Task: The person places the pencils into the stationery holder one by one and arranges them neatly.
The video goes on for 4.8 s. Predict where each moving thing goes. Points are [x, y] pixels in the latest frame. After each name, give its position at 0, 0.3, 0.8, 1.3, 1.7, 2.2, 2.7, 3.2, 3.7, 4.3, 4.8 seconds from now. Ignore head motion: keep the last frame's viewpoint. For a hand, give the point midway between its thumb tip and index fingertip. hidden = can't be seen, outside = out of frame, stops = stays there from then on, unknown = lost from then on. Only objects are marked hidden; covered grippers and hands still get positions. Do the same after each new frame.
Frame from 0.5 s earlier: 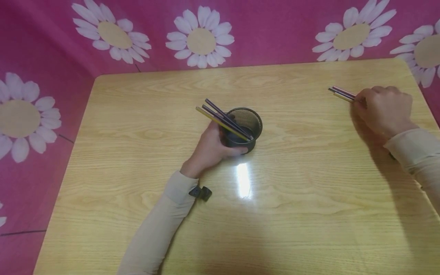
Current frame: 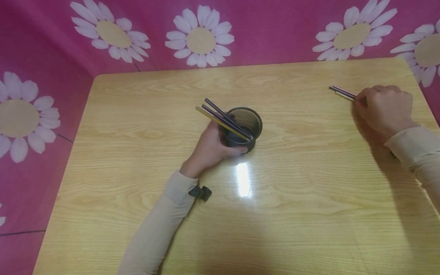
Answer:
yellow pencil: [351, 99] [351, 99] [355, 105] [325, 99] [312, 95] [296, 88] [269, 84] [249, 89] [241, 104] [236, 111] [231, 115]
right hand: [358, 100] [357, 100] [345, 98] [323, 94] [316, 92] [300, 86] [276, 85] [256, 90] [244, 102] [239, 108] [232, 112]

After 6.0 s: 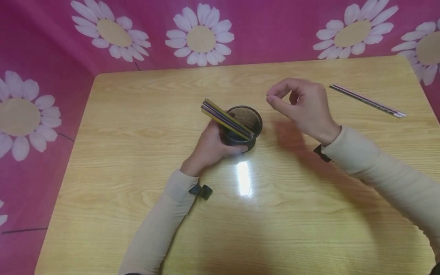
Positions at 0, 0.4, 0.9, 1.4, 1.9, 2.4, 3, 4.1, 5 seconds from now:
black pencil: [365, 102] [365, 102] [365, 102] [365, 102] [365, 102] [365, 102] [365, 102] [360, 98] [357, 93]
right hand: [270, 98] [290, 96] [321, 88] [338, 87] [348, 88] [352, 92] [355, 97] [357, 96] [350, 89]

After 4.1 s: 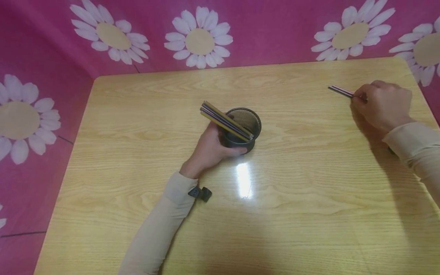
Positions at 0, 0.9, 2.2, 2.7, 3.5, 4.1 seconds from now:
black pencil: [357, 99] [355, 95] [283, 82] [257, 88] [234, 111] [228, 119]
right hand: [355, 97] [348, 91] [290, 85] [264, 92] [239, 110] [232, 118]

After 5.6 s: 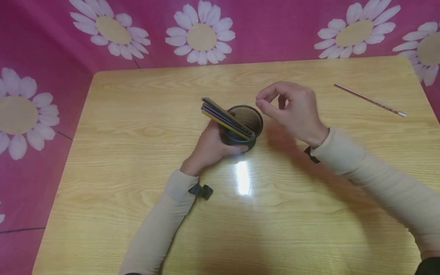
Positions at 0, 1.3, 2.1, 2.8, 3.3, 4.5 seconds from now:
red pencil: [370, 100] [370, 100] [370, 100] [365, 97] [365, 97] [311, 103]
right hand: [260, 101] [333, 91] [354, 92] [359, 96] [356, 93] [307, 103]

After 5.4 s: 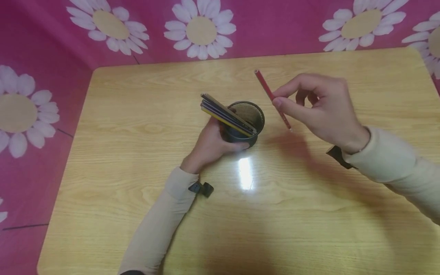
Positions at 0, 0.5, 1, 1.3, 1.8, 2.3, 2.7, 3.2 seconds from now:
red pencil: [274, 101] [247, 94] [232, 97] [230, 104] [229, 111] [226, 117] stops
right hand: [278, 101] [256, 97] [239, 98] [234, 104] [232, 110] [228, 117] [228, 118] [232, 114]

